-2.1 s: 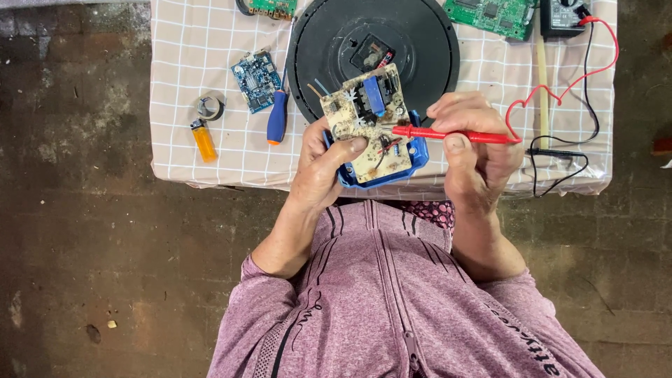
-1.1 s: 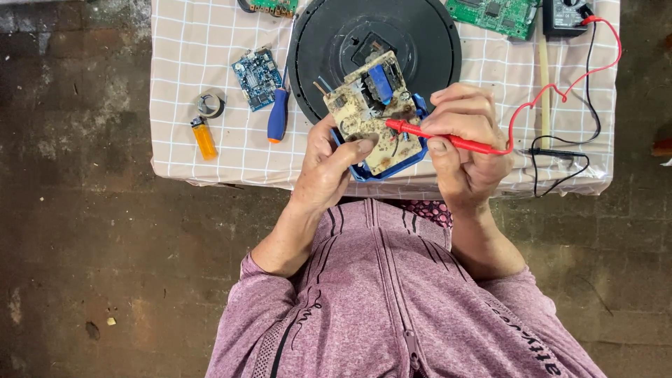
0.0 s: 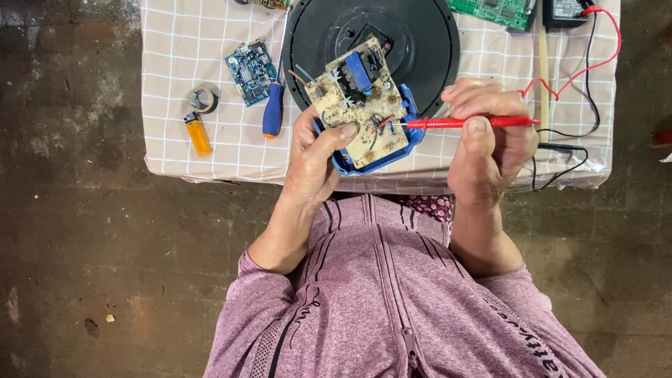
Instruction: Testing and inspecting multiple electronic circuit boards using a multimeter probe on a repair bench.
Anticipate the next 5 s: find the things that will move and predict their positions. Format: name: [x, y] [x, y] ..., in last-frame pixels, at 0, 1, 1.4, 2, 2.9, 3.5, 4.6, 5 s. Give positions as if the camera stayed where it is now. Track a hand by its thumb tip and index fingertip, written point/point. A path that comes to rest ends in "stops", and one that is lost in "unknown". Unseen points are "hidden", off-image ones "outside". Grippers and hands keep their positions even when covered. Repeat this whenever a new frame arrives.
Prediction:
beige circuit board in blue plastic casing: [362, 107] [362, 94] [362, 91] [365, 91] [367, 92] [371, 96] [372, 95] [365, 95]
red multimeter probe: [466, 123] [449, 143] [438, 140] [439, 137] [439, 132] [424, 136] [422, 141] [452, 140]
left hand: [352, 127]/[350, 107] [343, 111]/[339, 90] [340, 112]/[342, 86] [345, 120]/[347, 90] [345, 119]/[352, 93] [338, 124]/[348, 97] [339, 120]/[350, 92] [330, 111]/[344, 84]
right hand: [474, 122]/[463, 116] [451, 144]/[444, 132] [433, 145]/[432, 129] [433, 142]/[430, 123] [435, 137]/[430, 120] [422, 142]/[417, 126] [423, 144]/[416, 133] [458, 143]/[446, 131]

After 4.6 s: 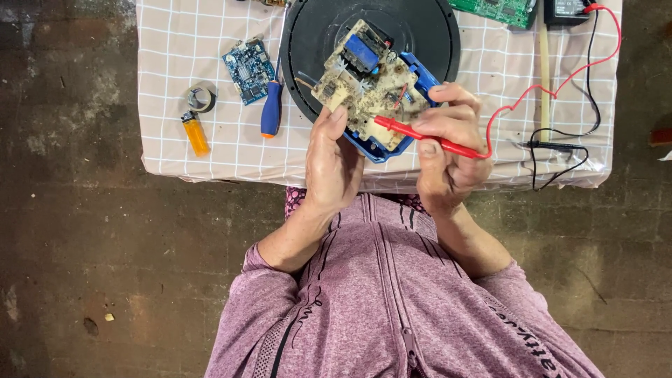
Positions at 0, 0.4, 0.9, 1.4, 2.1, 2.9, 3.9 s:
red multimeter probe: [424, 138] [455, 137] [467, 126] [458, 131] [452, 139] [452, 144] [427, 145]
left hand: [339, 117]/[350, 88] [330, 108]/[345, 80] [359, 128]/[352, 104] [359, 128]/[354, 108] [358, 127]/[354, 106] [358, 127]/[353, 107] [354, 117]/[350, 91]
right hand: [425, 141]/[418, 130] [461, 140]/[449, 128] [482, 126]/[466, 119] [463, 132]/[453, 123] [457, 140]/[448, 129] [457, 144]/[447, 133] [417, 151]/[416, 133]

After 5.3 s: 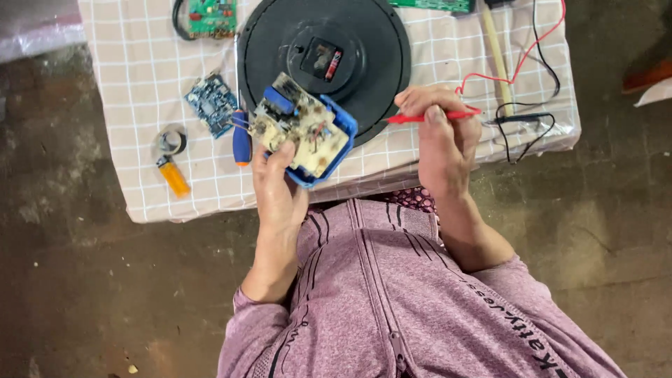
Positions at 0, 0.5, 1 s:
beige circuit board in blue plastic casing: [301, 130] [363, 137] [410, 111]
red multimeter probe: [430, 117] [417, 150] [446, 141]
left hand: [288, 142]/[281, 123] [356, 139]/[351, 123] [405, 116]/[410, 94]
right hand: [433, 108]/[409, 116] [403, 134]/[389, 131] [442, 123]/[433, 119]

